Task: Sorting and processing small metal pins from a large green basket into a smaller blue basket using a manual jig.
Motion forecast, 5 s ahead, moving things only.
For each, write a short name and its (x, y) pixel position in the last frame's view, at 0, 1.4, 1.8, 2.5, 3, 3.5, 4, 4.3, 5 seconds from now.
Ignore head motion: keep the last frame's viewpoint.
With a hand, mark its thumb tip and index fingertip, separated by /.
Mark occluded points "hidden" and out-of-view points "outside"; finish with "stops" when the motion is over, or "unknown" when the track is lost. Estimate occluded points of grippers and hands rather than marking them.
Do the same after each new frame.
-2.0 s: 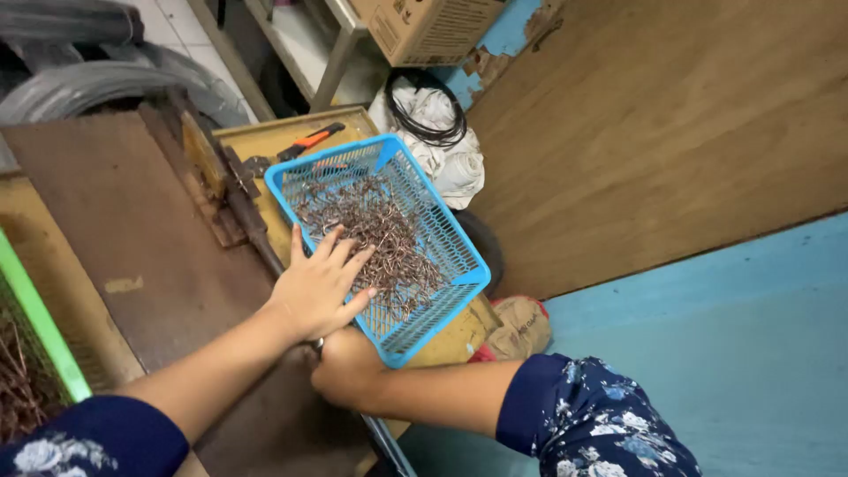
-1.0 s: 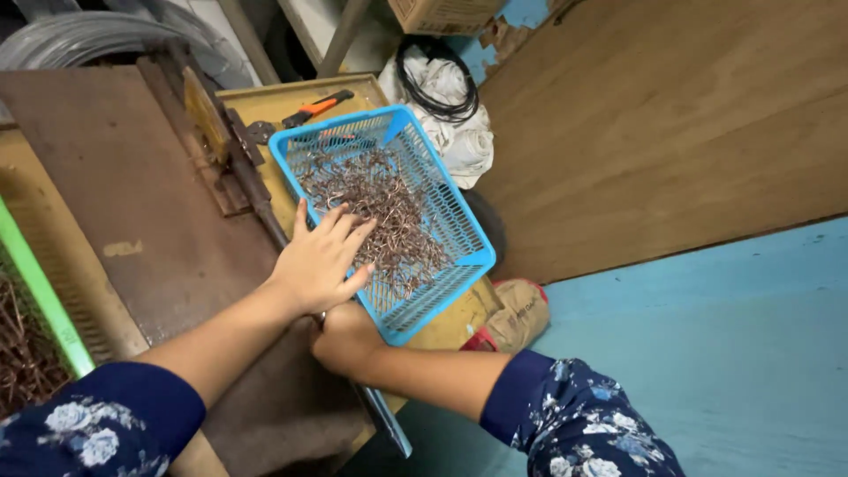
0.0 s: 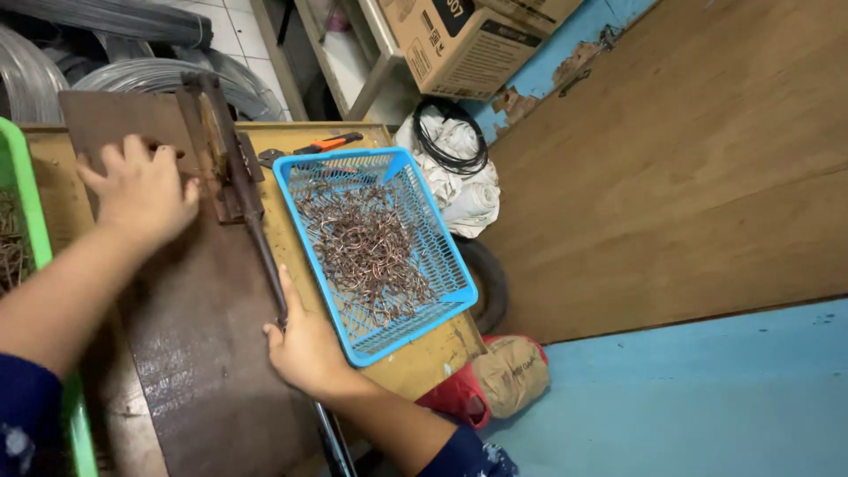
copper-colored hooked metal pin: hidden (215, 213) (161, 270) hidden hidden hidden hidden hidden hidden
left hand: (189, 184)/(161, 162) (195, 208)/(199, 218) (122, 273)/(122, 277) unknown
right hand: (275, 331)/(288, 266) (271, 323)/(285, 242) (260, 337)/(277, 268) (260, 334)/(271, 273) (271, 326)/(279, 265) (284, 314)/(289, 257) stops

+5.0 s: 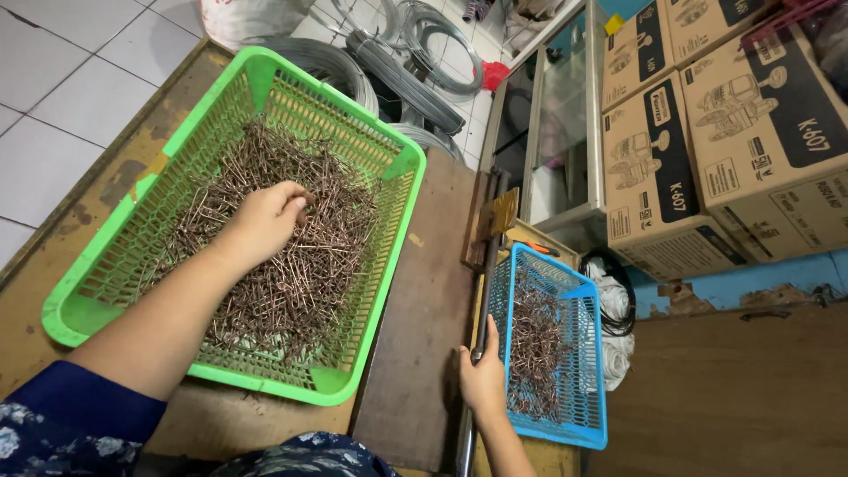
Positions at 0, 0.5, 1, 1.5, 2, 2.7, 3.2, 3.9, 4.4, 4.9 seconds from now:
long steel jig lever: (480, 326) (480, 323) (482, 324) (482, 324) (479, 326) (532, 322) (542, 314) (511, 318) (500, 313) (491, 323)
copper-colored hooked metal pin: hidden (314, 214) (313, 216) (314, 219) (360, 222) (453, 216) (463, 224) (483, 227) (487, 227) (501, 223)
left hand: (297, 204)/(308, 200) (306, 221)/(319, 208) (314, 233)/(313, 208) (307, 225)/(312, 218) (344, 229)/(341, 221) (436, 217)/(434, 210) (450, 222)/(444, 213) (472, 224)/(467, 217) (477, 224)/(469, 218) (535, 327)/(569, 299)
right hand: (466, 354)/(493, 317) (464, 352)/(493, 317) (465, 353)/(494, 318) (466, 354)/(494, 319) (464, 353)/(492, 321) (506, 349)/(536, 291) (525, 346)/(544, 293) (493, 355)/(518, 314) (483, 351)/(508, 313) (474, 354)/(490, 337)

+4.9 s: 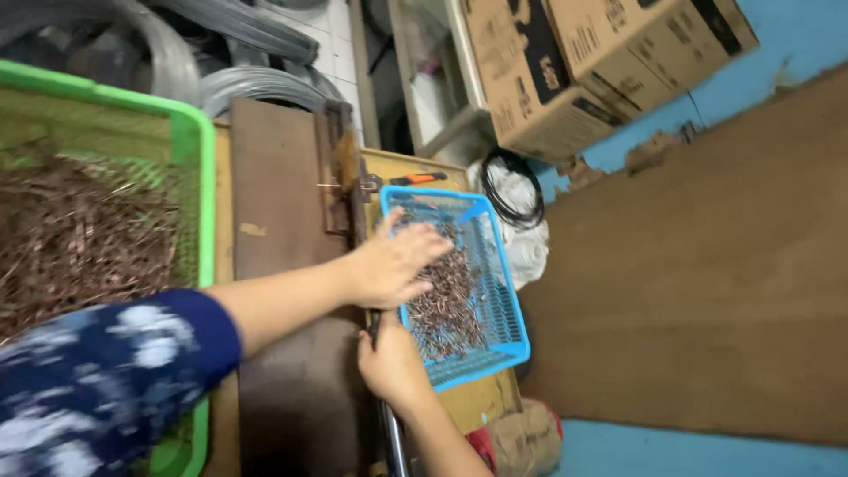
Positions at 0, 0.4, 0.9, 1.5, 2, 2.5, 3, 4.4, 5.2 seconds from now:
left hand: (422, 285)/(447, 244) (434, 289)/(434, 249) (433, 295)/(434, 256) (430, 292)/(434, 254) (430, 299)/(433, 257) (359, 221)/(350, 193) (330, 176)/(326, 175) (369, 226)/(356, 187) (170, 299)/(102, 232)
right hand: (367, 338)/(381, 310) (362, 340)/(377, 309) (368, 339)/(381, 314) (370, 335)/(377, 312) (368, 343)/(378, 320) (367, 336)/(383, 309) (368, 336)/(395, 285) (367, 342)/(395, 294) (370, 334)/(392, 286)

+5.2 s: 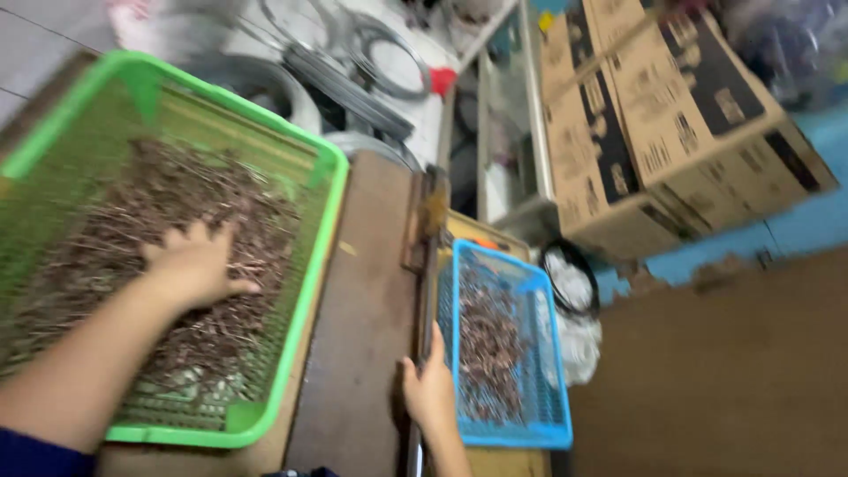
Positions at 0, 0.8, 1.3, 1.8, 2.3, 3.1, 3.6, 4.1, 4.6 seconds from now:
copper-colored hooked metal pin: hidden hidden (221, 196) (227, 191) (231, 193) (239, 199) (244, 205) (241, 204) (281, 207)
left hand: (259, 285)/(229, 221) (242, 261)/(241, 242) (229, 217)/(229, 199) (223, 198)/(231, 186) (225, 190)/(238, 185) (227, 204)/(240, 192) (234, 208)/(248, 207) (223, 207)/(240, 209) (251, 223)/(256, 211)

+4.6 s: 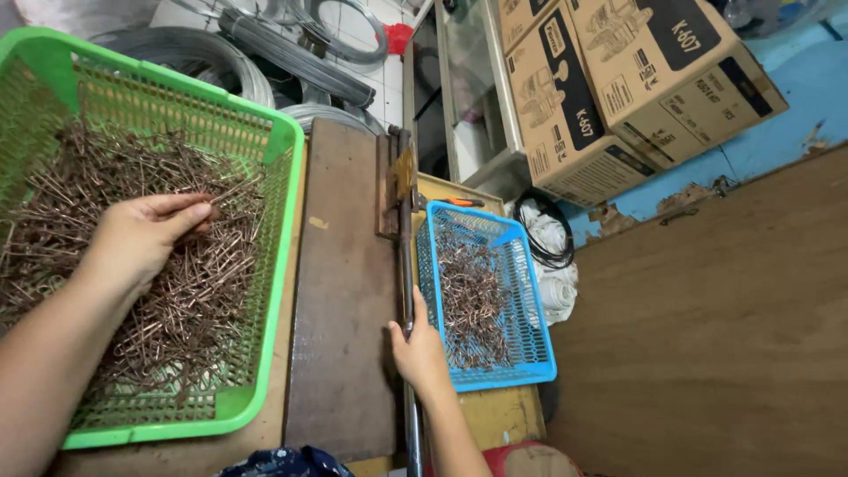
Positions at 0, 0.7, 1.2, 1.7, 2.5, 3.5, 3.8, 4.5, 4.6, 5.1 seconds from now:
long steel jig lever: (407, 298) (441, 291) (463, 277) (444, 286) (425, 289) (415, 294) stops
copper-colored hooked metal pin: (231, 192) (372, 197) (384, 197) (397, 196) (402, 196) (414, 193) (414, 193) hidden hidden hidden
left hand: (201, 214)/(205, 200) (350, 206)/(350, 194) (362, 197)/(363, 186) (381, 196)/(379, 185) (384, 200)/(386, 187) (474, 317)/(486, 278) (471, 322)/(485, 281) (468, 328)/(480, 292) (469, 326)/(480, 291) (472, 323)/(478, 285)
right hand: (395, 329)/(419, 289) (428, 324)/(445, 273) (449, 311)/(464, 259) (430, 323)/(449, 275) (414, 330)/(434, 285) (400, 331)/(406, 340) (392, 336)/(400, 345) (381, 329)/(393, 355) (383, 332)/(394, 356) (395, 332)/(403, 356)

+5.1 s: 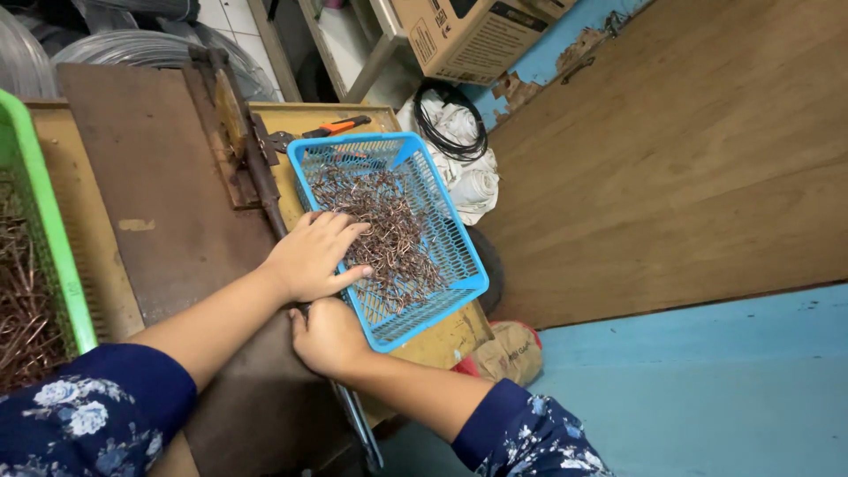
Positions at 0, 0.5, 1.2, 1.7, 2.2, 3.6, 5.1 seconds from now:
long steel jig lever: (292, 265) (294, 271) (324, 246) (327, 246) (293, 269) (297, 270) (305, 269)
copper-colored hooked metal pin: hidden hidden (229, 163) (240, 191) (210, 221) hidden hidden
left hand: (369, 272)/(366, 226) (217, 156)/(202, 148) (216, 165)/(215, 158) (222, 195)/(222, 194) (177, 215)/(168, 204) (6, 342)/outside outside
right hand: (290, 312)/(311, 330) (294, 314)/(318, 256) (316, 272)/(333, 191) (316, 273)/(326, 186) (297, 319)/(303, 252) (304, 310)/(305, 253) (311, 306)/(310, 251)

